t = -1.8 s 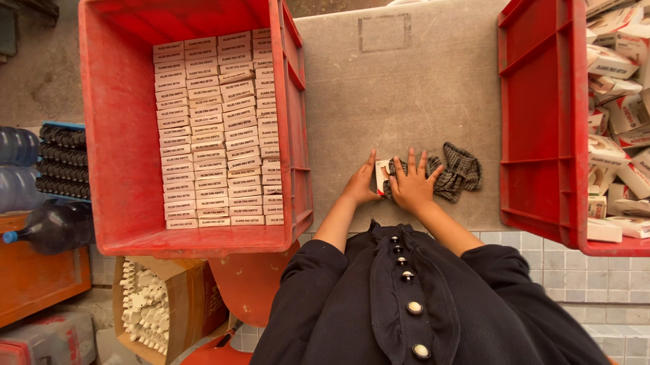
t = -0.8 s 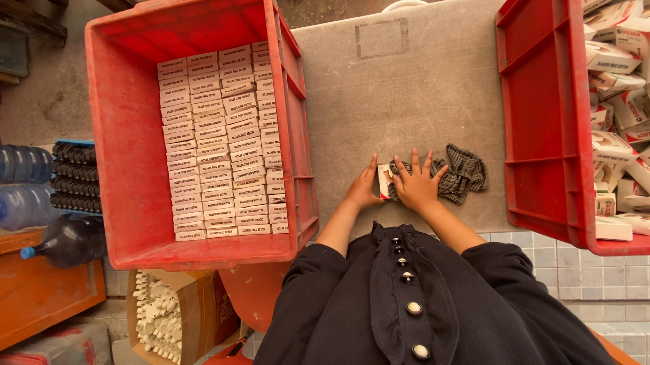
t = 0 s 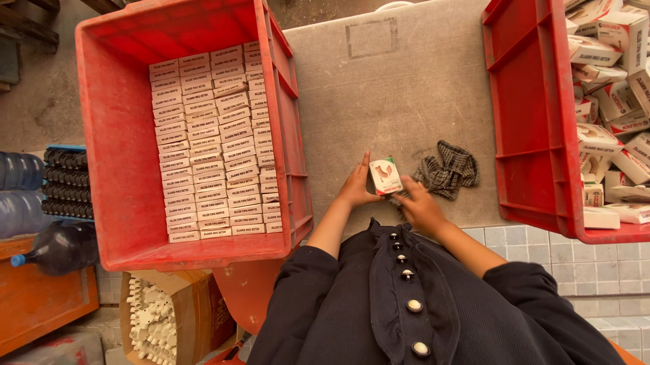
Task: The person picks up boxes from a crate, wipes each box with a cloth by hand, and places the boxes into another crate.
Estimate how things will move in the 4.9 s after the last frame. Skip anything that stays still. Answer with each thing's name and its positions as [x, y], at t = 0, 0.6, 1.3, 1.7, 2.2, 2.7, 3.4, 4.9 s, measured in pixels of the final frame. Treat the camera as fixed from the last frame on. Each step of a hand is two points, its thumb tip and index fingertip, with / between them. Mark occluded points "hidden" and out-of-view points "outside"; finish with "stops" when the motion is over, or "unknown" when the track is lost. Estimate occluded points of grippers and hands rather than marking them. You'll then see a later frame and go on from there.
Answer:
small white printed box: [385, 176] [366, 176] [371, 173] [378, 171] [380, 174] [382, 177] [370, 176] [373, 176]
left hand: [381, 200]/[367, 150] [366, 202]/[357, 152] [380, 197]/[368, 149] [383, 194]/[371, 145] [384, 194]/[375, 144] [380, 198]/[382, 150] [370, 202]/[359, 152] [372, 202]/[360, 153]
right hand: [402, 206]/[390, 193] [386, 164]/[386, 157] [389, 163]/[381, 155] [389, 184]/[372, 173] [387, 182]/[379, 163] [419, 190]/[403, 185] [376, 201]/[371, 179] [394, 186]/[389, 174]

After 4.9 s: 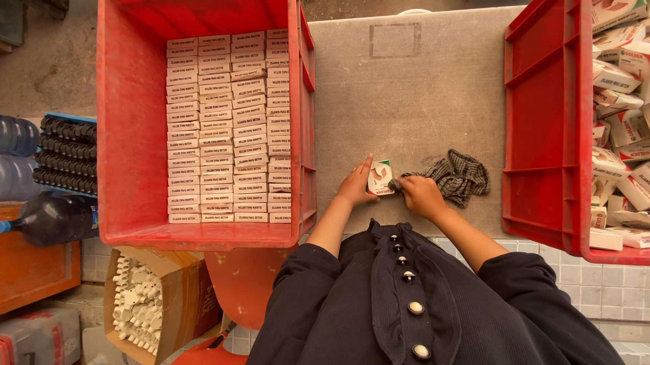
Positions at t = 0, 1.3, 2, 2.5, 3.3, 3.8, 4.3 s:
small white printed box: [381, 177] [380, 178] [382, 170] [381, 177] [382, 159] [285, 172] [173, 121]
left hand: [378, 203]/[371, 153] [378, 202]/[371, 152] [388, 187]/[373, 163] [393, 192]/[376, 174] [395, 185]/[355, 144] [315, 193]/[264, 160] [210, 120]/[179, 121]
right hand: [400, 189]/[396, 177] [374, 191]/[373, 171] [398, 189]/[382, 177] [400, 194]/[385, 178] [425, 156]/[400, 144] [329, 171]/[321, 140] [205, 118]/[205, 96]

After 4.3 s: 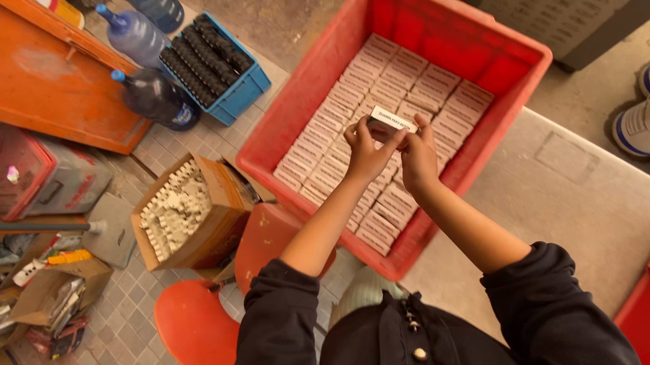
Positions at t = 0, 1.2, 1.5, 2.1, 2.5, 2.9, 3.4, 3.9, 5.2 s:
small white printed box: [391, 125] [388, 35] [390, 34] stops
small white printed box: hidden hidden hidden hidden hidden hidden outside outside [485, 278]
left hand: [407, 138]/[371, 118] [394, 58]/[376, 45] [389, 65]/[373, 35] [385, 62]/[371, 38] [474, 91]/[454, 67] outside outside outside [468, 295]/[493, 252]
right hand: [404, 134]/[414, 115] [396, 47]/[406, 47] [389, 59]/[399, 40] [397, 57]/[413, 41] [478, 100]/[479, 89] outside outside outside [502, 288]/[497, 264]

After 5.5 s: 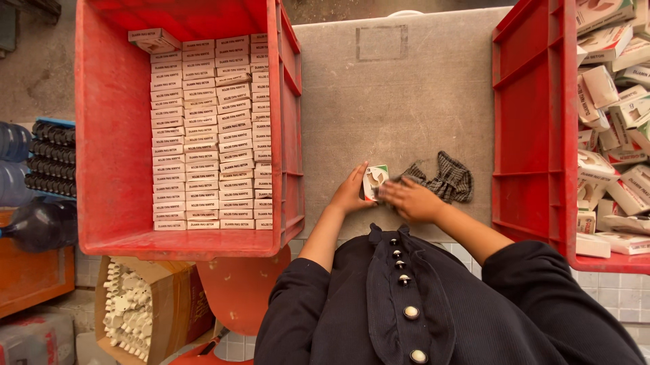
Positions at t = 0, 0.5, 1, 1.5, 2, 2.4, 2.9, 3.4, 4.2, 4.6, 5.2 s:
left hand: [373, 206]/[367, 160] [371, 207]/[367, 159] [371, 206]/[365, 157] [370, 206]/[359, 156] [370, 205]/[358, 156] [370, 204]/[358, 156] [372, 209]/[359, 156] [371, 207]/[360, 157] [374, 207]/[361, 154] [371, 202]/[361, 150] [368, 203]/[352, 151]
right hand: [396, 203]/[378, 188] [385, 198]/[371, 181] [382, 194]/[369, 176] [375, 192]/[362, 170] [369, 194]/[365, 170] [366, 192]/[359, 170] [397, 181]/[388, 172] [376, 203]/[366, 182] [409, 162]/[407, 147] [369, 208]/[362, 186] [366, 198]/[358, 173]

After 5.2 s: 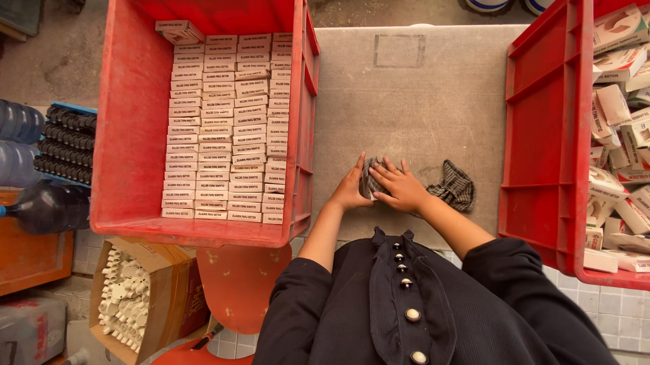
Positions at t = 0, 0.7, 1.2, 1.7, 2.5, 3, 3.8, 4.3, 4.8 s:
dark checkered cloth: [435, 189] [433, 191] [476, 197] [451, 195] [449, 196] [454, 194] stops
small white printed box: [374, 178] [370, 178] [386, 182] [387, 181] [384, 188] stops
left hand: [374, 205]/[363, 153] [374, 205]/[362, 151] [377, 210]/[382, 160] [377, 208]/[376, 158] stops
right hand: [373, 200]/[367, 174] [381, 205]/[368, 191] [442, 198]/[446, 201] [391, 215]/[382, 191] [388, 205]/[378, 185] [395, 182]/[388, 173] [388, 205]/[377, 186] [390, 209]/[377, 190] [386, 203]/[377, 183]

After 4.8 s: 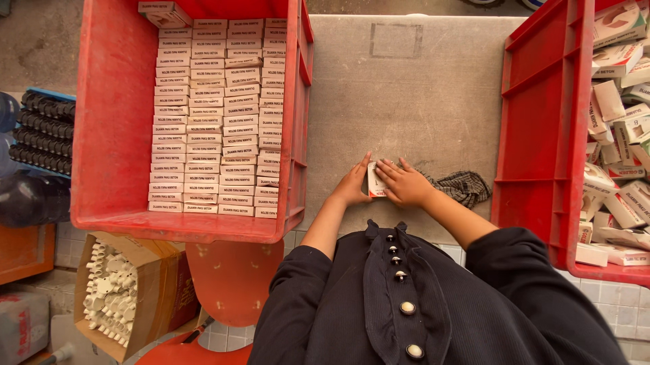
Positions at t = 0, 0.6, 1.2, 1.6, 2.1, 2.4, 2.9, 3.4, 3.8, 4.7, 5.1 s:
dark checkered cloth: [453, 189] [443, 189] [439, 189] [441, 187] [446, 188] [441, 189] stops
right hand: [380, 196]/[371, 175] [366, 195]/[364, 169] [373, 203]/[364, 182] [371, 194]/[366, 169] [373, 190]/[366, 167] [379, 213]/[367, 194] [368, 196]/[362, 175] [378, 206]/[365, 185] [362, 189]/[363, 162] [380, 200]/[369, 189] [384, 195]/[367, 180]

